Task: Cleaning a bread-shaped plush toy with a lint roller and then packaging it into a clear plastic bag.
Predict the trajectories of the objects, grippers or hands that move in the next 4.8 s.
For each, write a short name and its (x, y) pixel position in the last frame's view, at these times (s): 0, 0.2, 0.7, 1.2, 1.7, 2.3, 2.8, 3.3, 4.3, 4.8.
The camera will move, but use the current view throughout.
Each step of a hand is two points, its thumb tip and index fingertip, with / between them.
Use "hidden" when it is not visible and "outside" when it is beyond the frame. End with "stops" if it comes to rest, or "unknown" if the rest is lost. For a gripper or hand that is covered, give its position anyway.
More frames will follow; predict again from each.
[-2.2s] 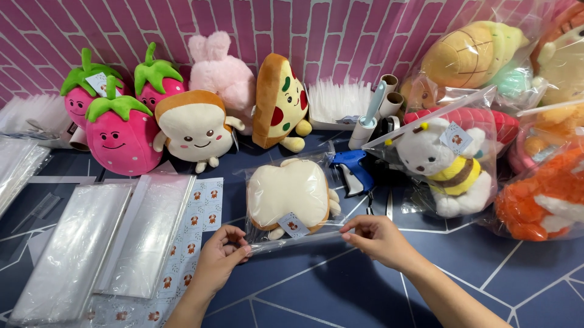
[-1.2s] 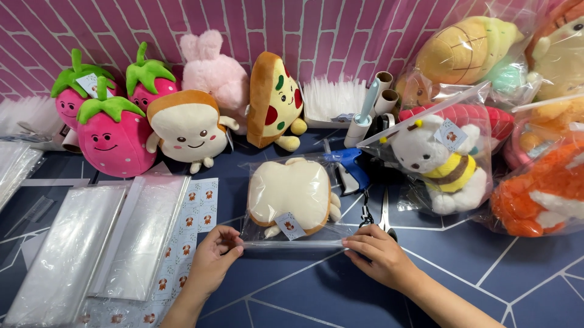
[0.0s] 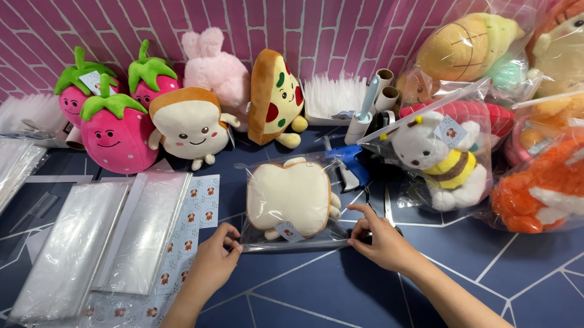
left hand: (238, 248)/(239, 241) (241, 253)/(244, 246) (246, 241)/(243, 253) (246, 246)/(242, 253) (238, 241)/(237, 252) (239, 240)/(239, 252) stops
right hand: (351, 243)/(345, 211) (353, 242)/(345, 213) (344, 238)/(341, 214) (352, 244)/(347, 213) (351, 240)/(350, 213) (350, 240)/(343, 242) (341, 239)/(332, 242) (349, 243)/(335, 222) (336, 239)/(343, 237) (332, 231)/(351, 239)

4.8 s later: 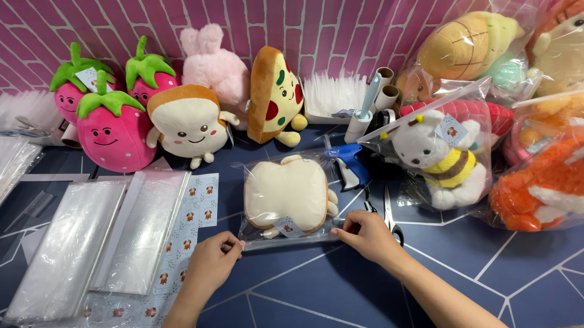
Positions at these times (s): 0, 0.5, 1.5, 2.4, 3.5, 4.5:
bread plush in clear plastic bag: (287, 196) (286, 196) (281, 200) (279, 201) (297, 190) (313, 205)
left hand: (242, 242)/(241, 254) (244, 242)/(240, 256) (228, 248)/(231, 257) (229, 249)/(235, 260) (272, 202)/(260, 173) (275, 199)/(287, 188)
right hand: (332, 231)/(351, 238) (333, 230)/(355, 237) (349, 246)/(357, 247) (338, 239)/(335, 232) (351, 148)/(348, 146) (339, 214)/(336, 185)

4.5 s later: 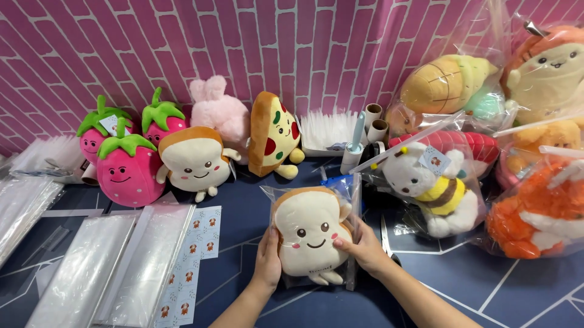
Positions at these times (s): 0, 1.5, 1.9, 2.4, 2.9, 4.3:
bread plush in clear plastic bag: (310, 233) (308, 234) (308, 234) (310, 235) (312, 233) (415, 213)
bagged white bear plush in bee costume: (429, 187) (460, 175) (459, 172) (448, 179) (469, 177) outside
left hand: (273, 228)/(286, 217) (269, 229)/(279, 219) (271, 229)/(280, 218) (271, 229)/(281, 219) (290, 245)/(283, 217) (400, 215)/(376, 190)
right hand: (334, 241)/(333, 213) (446, 187)/(492, 172) (433, 188)/(491, 174) (451, 197)/(463, 187) (464, 192)/(469, 200) (457, 222)/(463, 224)

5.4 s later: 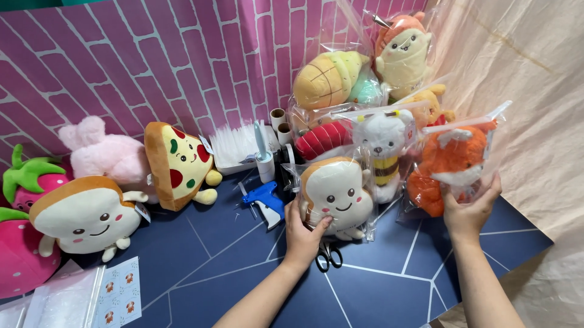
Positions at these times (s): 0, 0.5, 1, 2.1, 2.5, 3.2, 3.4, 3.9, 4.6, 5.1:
bread plush in clear plastic bag: (335, 196) (343, 194) (343, 193) (345, 184) (346, 185) (346, 186) (345, 184) (344, 180) stops
left hand: (329, 218)/(299, 191) (336, 216)/(307, 189) (335, 215)/(307, 188) (322, 215)/(313, 201) (333, 226)/(324, 207) (331, 223)/(326, 213) (330, 218)/(326, 210) (325, 213)/(324, 205) (356, 219)/(360, 211) (356, 236)/(356, 214)
right hand: (444, 182)/(497, 172) (433, 191)/(494, 169) (453, 201)/(504, 181) (374, 213)/(386, 208) (373, 214)/(386, 215) (450, 199)/(495, 176) (436, 195)/(484, 170) (432, 191)/(492, 171) (453, 191)/(487, 171) (466, 197)/(498, 174)

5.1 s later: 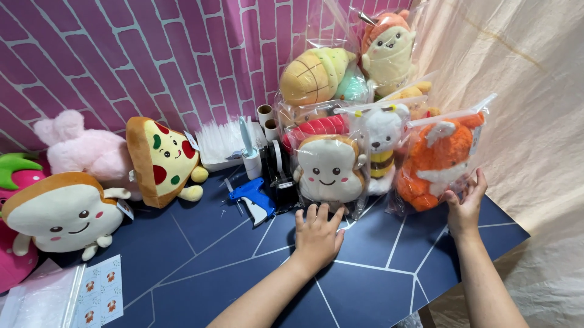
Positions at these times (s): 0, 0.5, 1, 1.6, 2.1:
black-handled scissors: hidden (317, 247) (237, 262) (230, 200) (227, 203)
left hand: (343, 231)/(343, 210) (323, 281)/(324, 256) (239, 287)/(245, 272) (234, 222)/(242, 210) (211, 250)/(205, 231)
right hand: (449, 193)/(480, 170) (461, 194)/(492, 175) (455, 209)/(483, 192) (453, 202)/(476, 191) (461, 199)/(479, 196)

